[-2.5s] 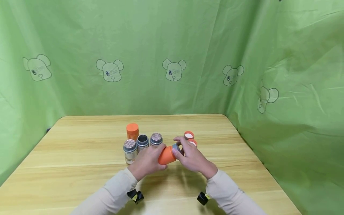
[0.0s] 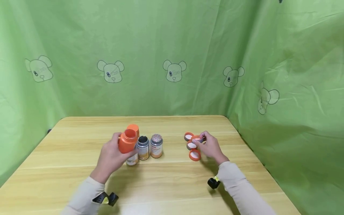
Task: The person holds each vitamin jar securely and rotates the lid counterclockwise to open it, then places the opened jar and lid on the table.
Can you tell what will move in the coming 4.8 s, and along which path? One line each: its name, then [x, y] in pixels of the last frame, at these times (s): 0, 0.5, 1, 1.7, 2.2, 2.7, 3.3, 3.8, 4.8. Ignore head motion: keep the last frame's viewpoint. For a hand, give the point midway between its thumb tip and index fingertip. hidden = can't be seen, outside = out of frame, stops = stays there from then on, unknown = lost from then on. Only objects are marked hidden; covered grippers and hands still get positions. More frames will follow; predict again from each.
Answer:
orange vitamin jar: [127, 142] [132, 158] [145, 160] [149, 158] [146, 159] stops
orange lid: [133, 128] [133, 128] [133, 128] [133, 128] [133, 128] [133, 128] [133, 128] [132, 129] [140, 127]
left hand: [141, 144] [145, 158] [157, 159] [160, 157] [157, 155] [152, 138] [136, 128] [143, 133] [152, 132]
right hand: [204, 139] [207, 137] [207, 140] [207, 140] [207, 140] [205, 137] [192, 147] [189, 150] [187, 149]

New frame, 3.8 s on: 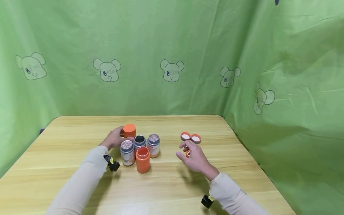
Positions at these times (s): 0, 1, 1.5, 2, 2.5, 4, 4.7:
orange vitamin jar with foil seal: [130, 136] [134, 136] [161, 155] [166, 160] [167, 161] [168, 162] [169, 163]
orange lid: [129, 128] [138, 127] [170, 151] [172, 156] [173, 157] stops
left hand: [140, 133] [150, 132] [175, 154] [178, 161] [179, 161] [180, 162] [181, 163]
right hand: [186, 150] [184, 149] [183, 145] [179, 152] stops

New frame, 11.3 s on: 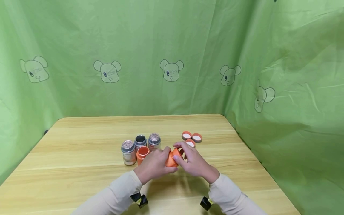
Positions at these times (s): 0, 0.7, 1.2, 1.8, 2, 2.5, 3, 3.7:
orange lid: [176, 156] [176, 156] [176, 156] [177, 155] [177, 155] [177, 155] [179, 153] [190, 148]
right hand: [182, 150] [182, 150] [182, 150] [182, 150] [182, 150] [183, 150] [184, 149] [194, 144]

